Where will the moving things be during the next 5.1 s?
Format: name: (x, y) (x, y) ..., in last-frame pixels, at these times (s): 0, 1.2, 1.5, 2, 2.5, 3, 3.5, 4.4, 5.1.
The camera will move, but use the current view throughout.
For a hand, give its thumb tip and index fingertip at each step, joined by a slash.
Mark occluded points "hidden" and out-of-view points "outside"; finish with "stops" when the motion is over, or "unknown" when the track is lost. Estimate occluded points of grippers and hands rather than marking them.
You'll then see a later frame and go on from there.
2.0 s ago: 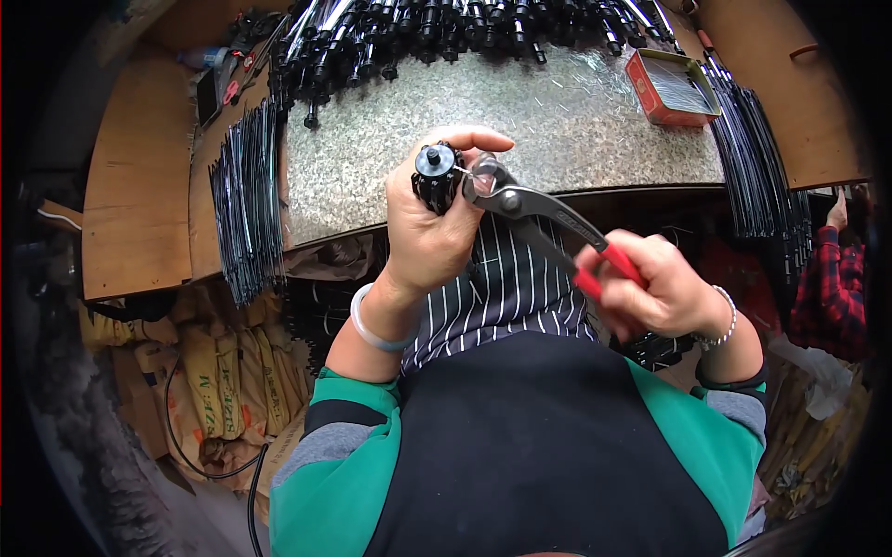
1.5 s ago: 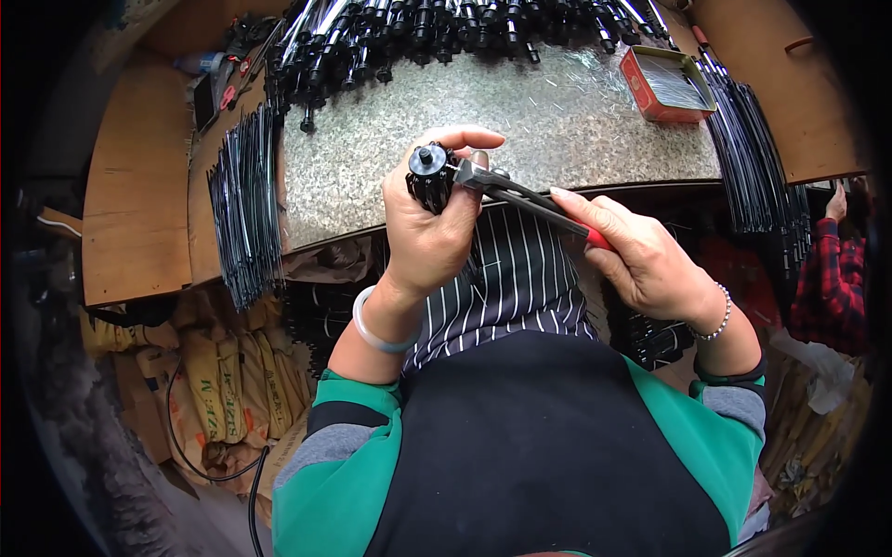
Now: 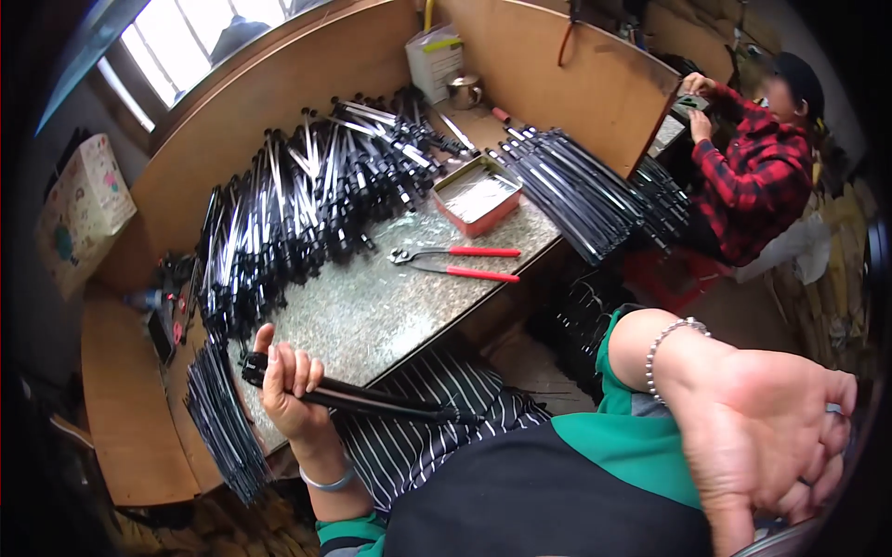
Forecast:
black folding umbrella frame: (341, 395) (293, 293) (292, 286) (299, 261) (285, 269) (287, 276) (286, 288) (289, 293) (293, 271)
left hand: (270, 351)/(266, 322) (293, 292)/(255, 271) (301, 280)/(251, 247) (286, 263)/(255, 210) (286, 270)/(263, 223) (290, 288)/(264, 245) (280, 305)/(257, 267) (296, 311)/(263, 284) (298, 265)/(265, 253)

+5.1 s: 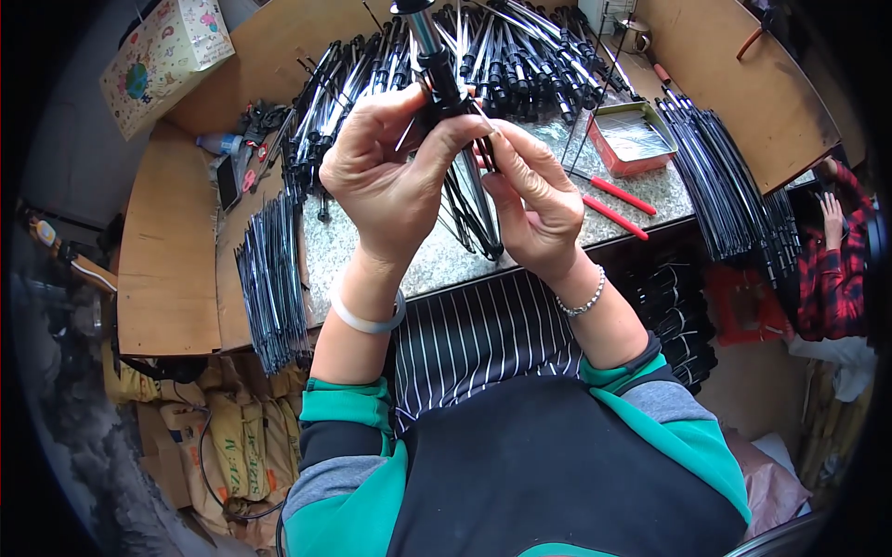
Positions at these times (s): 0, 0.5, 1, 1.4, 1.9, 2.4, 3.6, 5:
black folding umbrella frame: (454, 125) (464, 125) (494, 138) (470, 145) (474, 145) (470, 133) (447, 158) (417, 166)
left hand: (468, 120)/(431, 92) (494, 124)/(450, 88) (414, 185)/(211, 125) (470, 170)/(471, 94) (497, 177)/(483, 104) (493, 142)/(481, 77) (448, 158)/(432, 86) (443, 154)/(392, 76)
right hand: (489, 174)/(484, 132) (485, 175)/(499, 124) (504, 177)/(489, 120) (501, 182)/(473, 142) (485, 216)/(488, 190) (488, 196)/(497, 179) (470, 203)/(476, 184) (454, 212)/(462, 195)

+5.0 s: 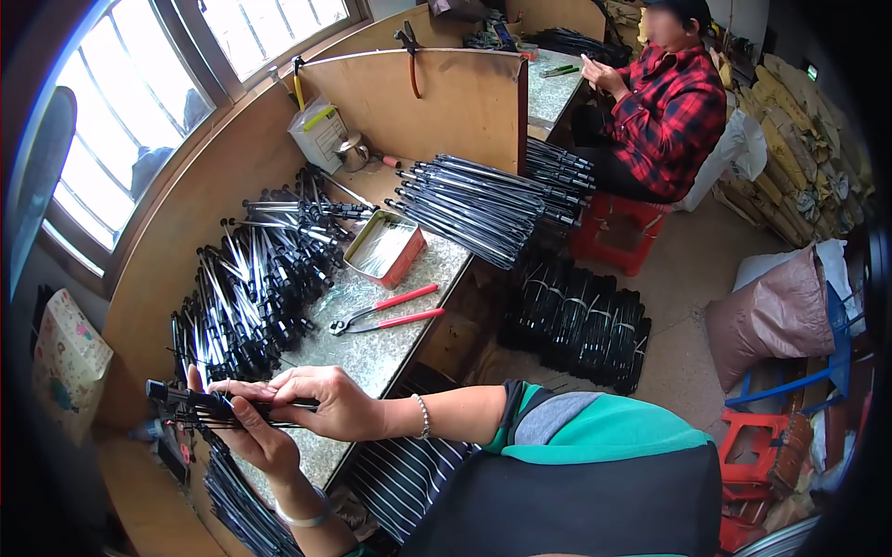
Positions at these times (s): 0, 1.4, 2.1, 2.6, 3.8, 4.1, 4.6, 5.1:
red-handled pliers: (386, 311) (386, 311) (372, 315) (371, 314) (377, 448) (395, 444) (374, 435) (373, 419)
black folding umbrella frame: (237, 408) (328, 469) (312, 456) (305, 448) (309, 449) (309, 452) (313, 447) (324, 439)
left hand: (236, 398)/(193, 367) (355, 449)/(327, 420) (322, 432)/(325, 411) (318, 427)/(322, 410) (326, 430)/(325, 412) (328, 436)/(328, 411) (333, 431)/(334, 413) (334, 426)/(333, 405)
right hand: (280, 416)/(276, 404) (345, 468)/(349, 458) (400, 319)/(400, 303) (402, 311)/(402, 299) (456, 466)/(425, 451) (455, 455)/(436, 441) (424, 446)/(385, 418) (410, 416)/(417, 403)

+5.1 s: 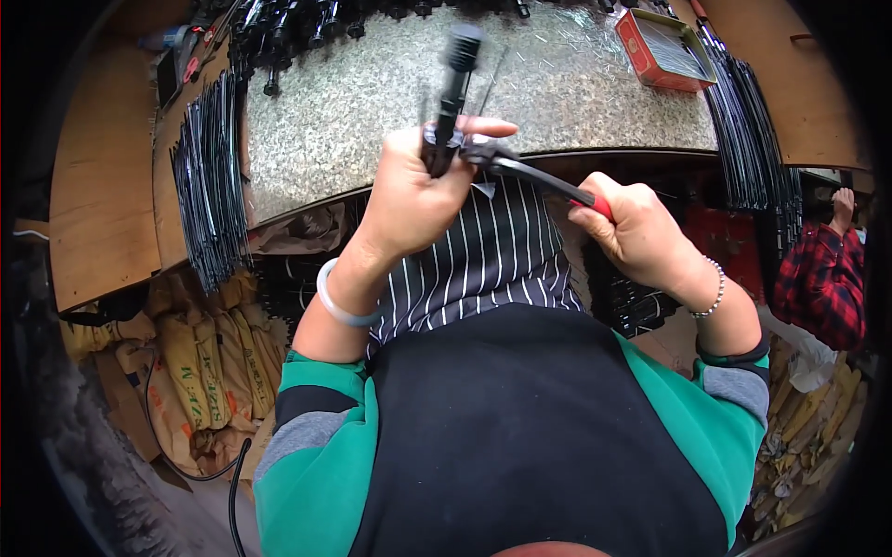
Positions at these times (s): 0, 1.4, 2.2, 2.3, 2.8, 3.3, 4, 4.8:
red-handled pliers: (539, 178) (639, 129) stops
bundle of thin black umbrella ribs: hidden hidden (168, 159) (155, 158) (72, 153) outside (486, 70) (451, 153)
left hand: (481, 137)/(502, 112) (418, 161)/(401, 104) (177, 173)/(166, 181) (165, 170)/(154, 180) (96, 138)/(86, 148) (468, 104)/(425, 62) (458, 174)/(461, 171) (465, 274)/(481, 279)
right hand: (571, 215)/(585, 209) (760, 106)/(730, 88) (611, 109)/(618, 83) (615, 105)/(627, 75) (515, 88)/(546, 5) outside unknown

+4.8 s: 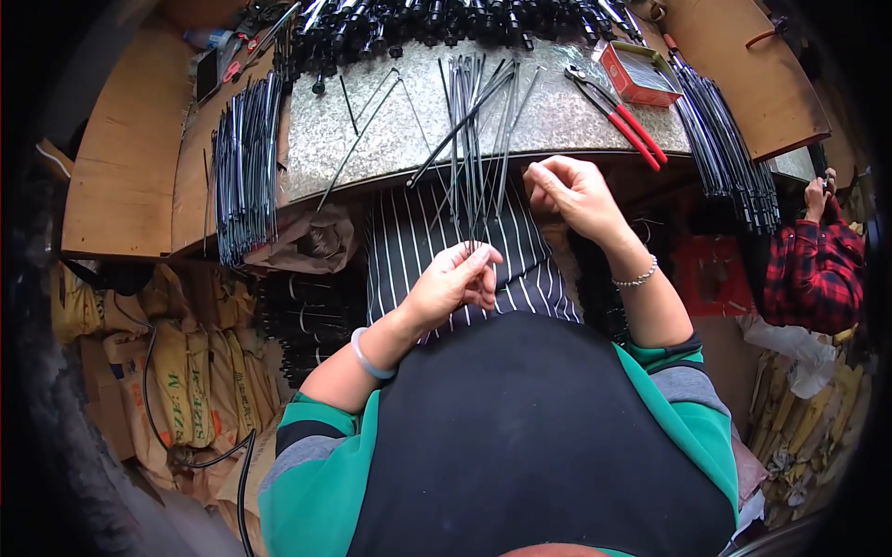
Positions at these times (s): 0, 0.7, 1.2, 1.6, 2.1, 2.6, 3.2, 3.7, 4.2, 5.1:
bundle of thin black umbrella ribs: (474, 146) (474, 147) (451, 140) (439, 148) (434, 149) (439, 143) (471, 55) (472, 86) (459, 125) (475, 86)
left hand: (483, 252)/(496, 261) (477, 238)/(458, 249) (459, 232)/(469, 258) (465, 252)/(471, 251) (462, 269)/(442, 227) (481, 275)/(472, 244) (466, 2)/outside outside outside (503, 242)/(533, 265)
right hand: (533, 168)/(528, 179) (501, 191)/(500, 195) (519, 190)/(516, 199) (512, 190)/(509, 201) (471, 171)/(497, 200) (475, 164)/(502, 184) (573, 179)/(532, 169) (601, 166)/(553, 148) (635, 148)/(591, 119) (531, 152)/(510, 136)

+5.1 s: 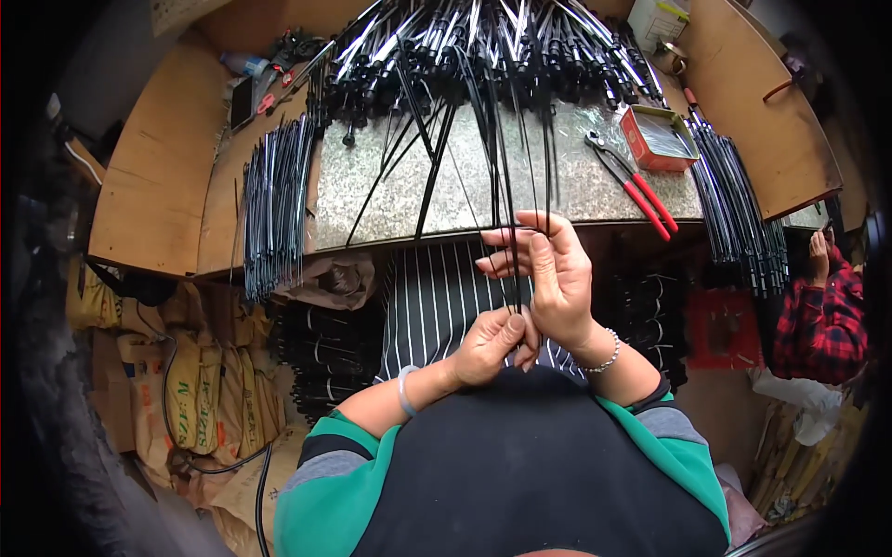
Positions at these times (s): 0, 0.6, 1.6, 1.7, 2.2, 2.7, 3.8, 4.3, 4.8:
bundle of thin black umbrella ribs: (495, 160) (513, 134) (592, 103) (592, 91) (595, 105) (599, 127) (592, 143) (626, 158) (712, 166)
single hinged black umbrella rib: hidden hidden (280, 118) (278, 151) hidden hidden hidden hidden hidden
left hand: (510, 312)/(537, 334) (486, 117)/(413, 29) (247, 77)/(258, 52) (261, 96)/(275, 78) (254, 118)/(251, 89) (546, 72)/(532, 23) (560, 78)/(558, 41) (515, 77)/(519, 38) (403, 92)/(419, 72)
right hand: (543, 231)/(525, 212) (557, 243)/(531, 228) (629, 185)/(615, 178) (641, 191)/(627, 184) (632, 216)/(610, 188) (635, 232)/(611, 206) (622, 241)/(603, 235) (651, 208)/(637, 207) (710, 173)/(697, 173)

